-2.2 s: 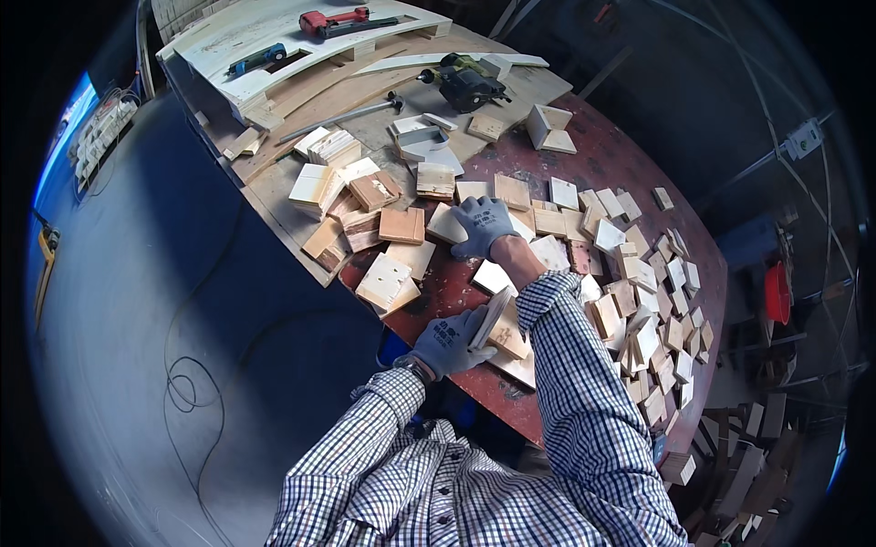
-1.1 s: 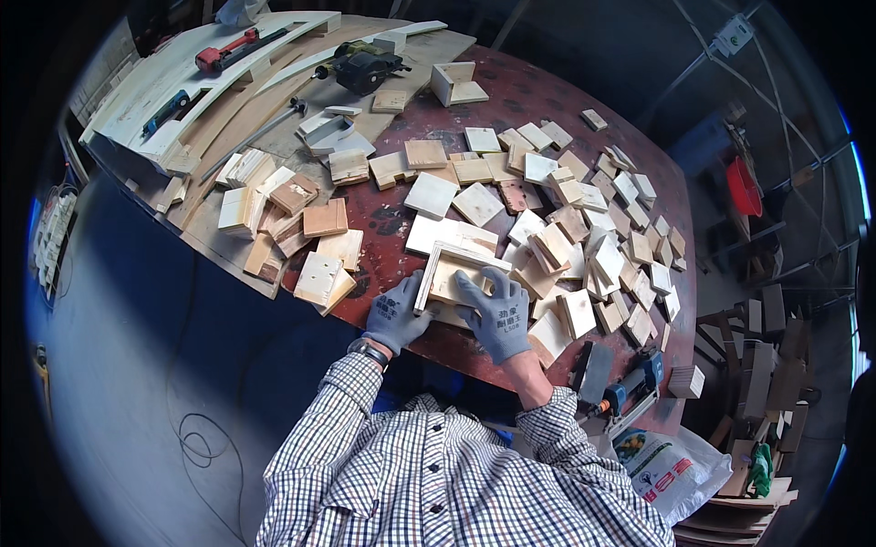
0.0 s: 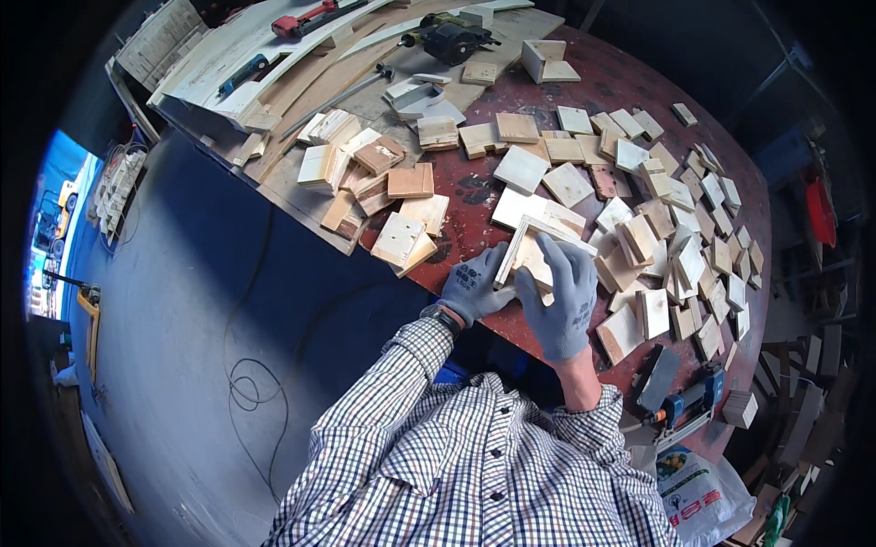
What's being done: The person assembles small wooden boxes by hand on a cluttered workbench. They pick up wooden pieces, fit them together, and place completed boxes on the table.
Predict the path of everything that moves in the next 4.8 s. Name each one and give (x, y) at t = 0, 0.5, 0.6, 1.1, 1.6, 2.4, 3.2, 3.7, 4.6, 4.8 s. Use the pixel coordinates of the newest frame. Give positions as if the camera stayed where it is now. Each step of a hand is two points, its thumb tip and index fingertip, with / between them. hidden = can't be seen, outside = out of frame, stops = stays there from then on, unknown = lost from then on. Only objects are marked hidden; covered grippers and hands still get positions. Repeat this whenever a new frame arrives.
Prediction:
pale wood block with nail holes: (398, 239) (405, 212) (412, 165) (561, 255) (534, 252) (537, 255) (574, 227) (423, 221) (407, 227) (407, 227)
left hand: (515, 289)/(504, 243) (532, 286)/(524, 247) (518, 289)/(505, 245) (521, 289)/(510, 245) (522, 285)/(510, 246) (514, 285)/(504, 243) (519, 294)/(509, 248) (524, 292)/(513, 254) (507, 294)/(502, 247) (508, 296)/(501, 249)
right hand: (523, 273)/(545, 234) (428, 229)/(403, 194) (408, 204)/(417, 146) (545, 290)/(574, 232) (528, 277)/(549, 236) (556, 292)/(600, 250) (581, 261)/(595, 230) (432, 237)/(439, 219) (593, 351)/(611, 333) (587, 342)/(604, 323)

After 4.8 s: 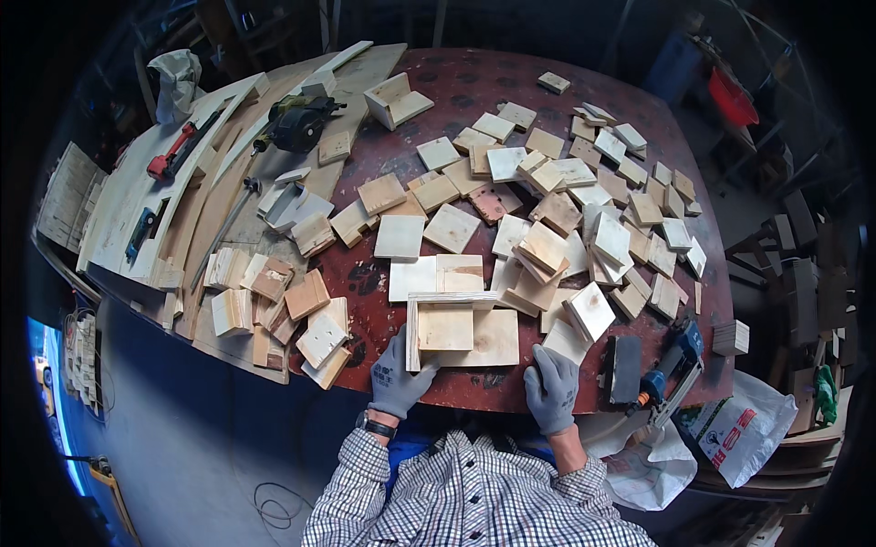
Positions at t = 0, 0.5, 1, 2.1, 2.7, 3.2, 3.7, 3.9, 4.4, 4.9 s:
whitish square wood block: (398, 237) (398, 237) (360, 249) (342, 247) (362, 262) stops
brown-faced square wood block: (382, 193) (382, 193) (382, 193) (382, 193) (377, 196) (340, 193) (314, 267) (344, 286) (375, 314) (362, 317)
left hand: (435, 364)/(408, 324) (379, 269)/(356, 226) (371, 272)/(344, 236) (356, 266)/(333, 236) (380, 219)/(364, 178) (289, 190)/(357, 181) (259, 255)/(336, 238) (281, 270)/(362, 258) (315, 288)/(382, 291) (305, 296)/(370, 282)

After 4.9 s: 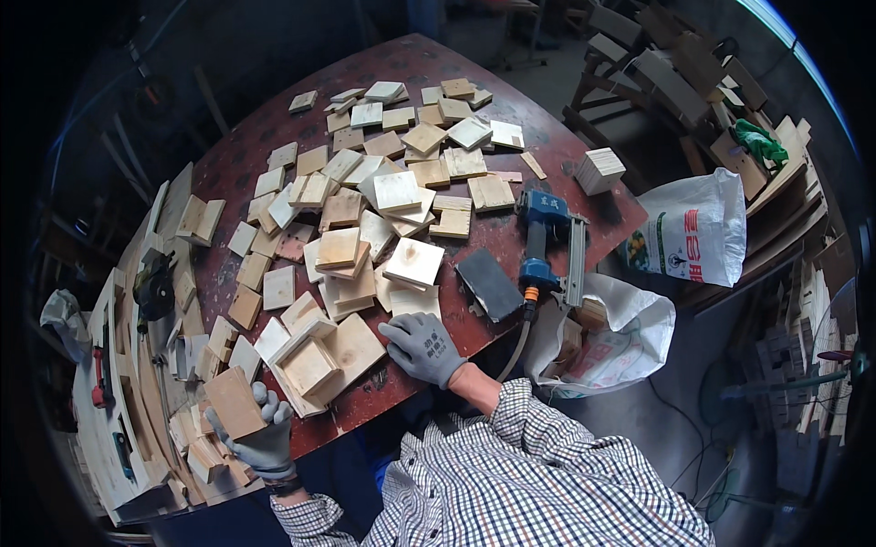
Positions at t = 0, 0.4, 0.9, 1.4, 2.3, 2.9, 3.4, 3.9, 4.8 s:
brown-faced square wood block: (235, 402) (234, 404) (236, 403) (236, 404) (267, 414) (289, 433) (286, 436) (288, 441) (273, 428)
left hand: (206, 412)/(237, 374) (206, 414)/(236, 375) (208, 414)/(237, 373) (208, 414)/(239, 376) (235, 424)/(276, 395) (268, 439)/(291, 398) (268, 442)/(285, 405) (270, 446)/(284, 409) (258, 447)/(274, 416)
right hand: (392, 348)/(385, 329) (392, 348)/(385, 329) (391, 349)/(384, 329) (391, 348)/(384, 329) (398, 348)/(387, 329) (415, 330)/(400, 313) (408, 328)/(397, 311) (399, 333)/(393, 317) (405, 342)/(392, 325)

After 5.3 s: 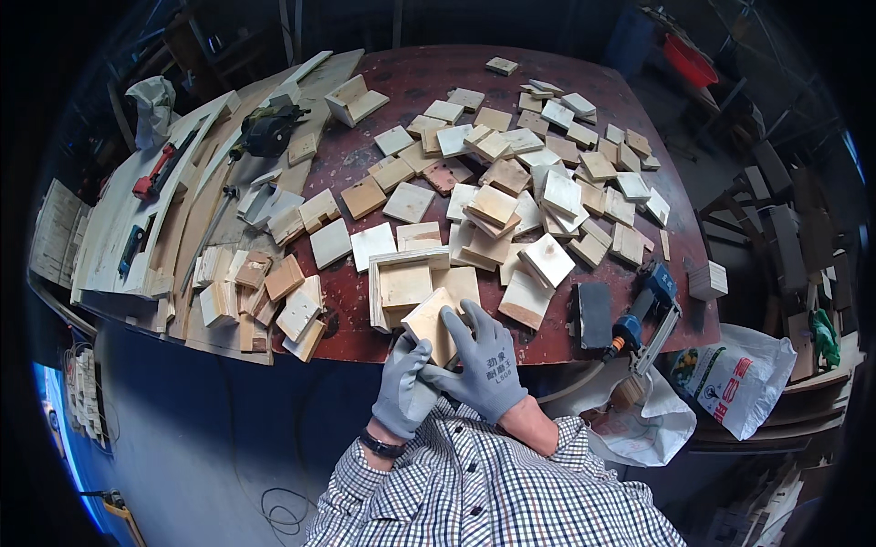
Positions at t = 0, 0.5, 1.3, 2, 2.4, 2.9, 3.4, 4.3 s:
brown-faced square wood block: (435, 325) (479, 331) (507, 333) (502, 335) stops
left hand: (422, 350)/(430, 322) (410, 348)/(428, 333) (357, 347)/(376, 330) (352, 346)/(371, 333) stops
right hand: (425, 370)/(449, 310) (464, 364)/(494, 316) (491, 363)/(521, 323) (486, 363)/(514, 325) stops

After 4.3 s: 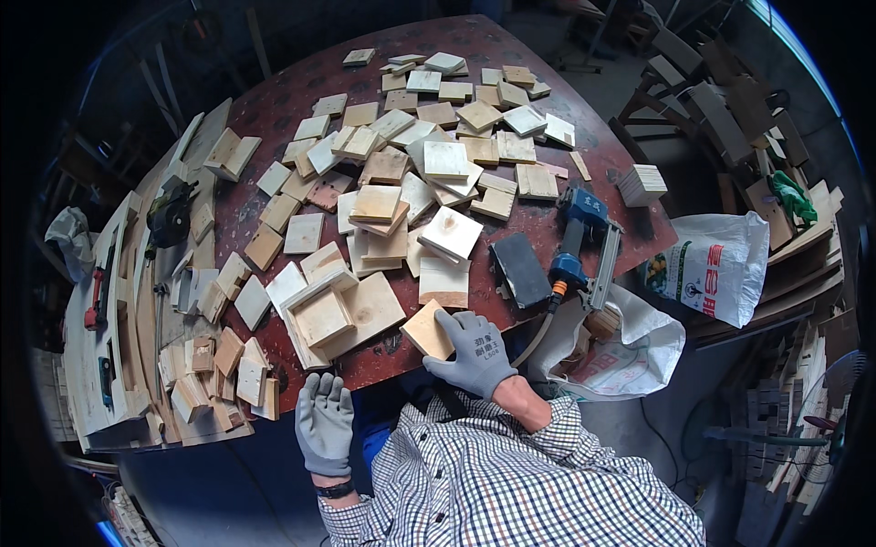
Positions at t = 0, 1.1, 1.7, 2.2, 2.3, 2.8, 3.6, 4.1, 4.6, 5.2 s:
brown-faced square wood block: (430, 330) (450, 314) (442, 279) stops
left hand: (300, 393)/(312, 375) (307, 402)/(322, 397) (299, 345)/(304, 346) (302, 349)/(314, 352) (303, 350)/(315, 351) (294, 356)/(309, 356) (283, 360)/(300, 363) stops
right hand: (430, 362)/(441, 314) (456, 346)/(461, 296) (445, 325)/(446, 322) (445, 326)/(453, 330) (444, 328)/(452, 330) (435, 333)/(443, 336) (426, 338)/(443, 341) (426, 338)/(442, 342) (426, 338)/(442, 341) (431, 338)/(432, 327)

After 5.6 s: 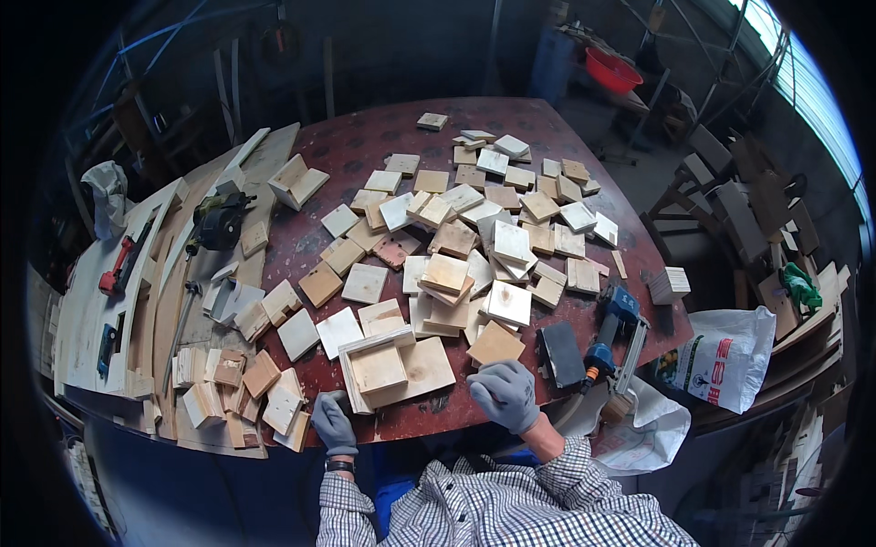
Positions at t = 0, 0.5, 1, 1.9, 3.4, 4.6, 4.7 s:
light tan wood block: (445, 273) (425, 272) (368, 295) stops
white wood block: (511, 242) (511, 242) (493, 246) hidden hidden hidden hidden
left hand: (323, 396)/(338, 397) (324, 391)/(333, 385) (325, 395)/(335, 389) (328, 393)/(340, 387) (332, 404)/(343, 400) stops
right hand: (472, 387)/(474, 381) (428, 299)/(438, 265) (455, 250)/(462, 224) (470, 266)/(466, 261) (459, 247)/(444, 222) (433, 193)/(446, 179) (438, 177)/(449, 174)

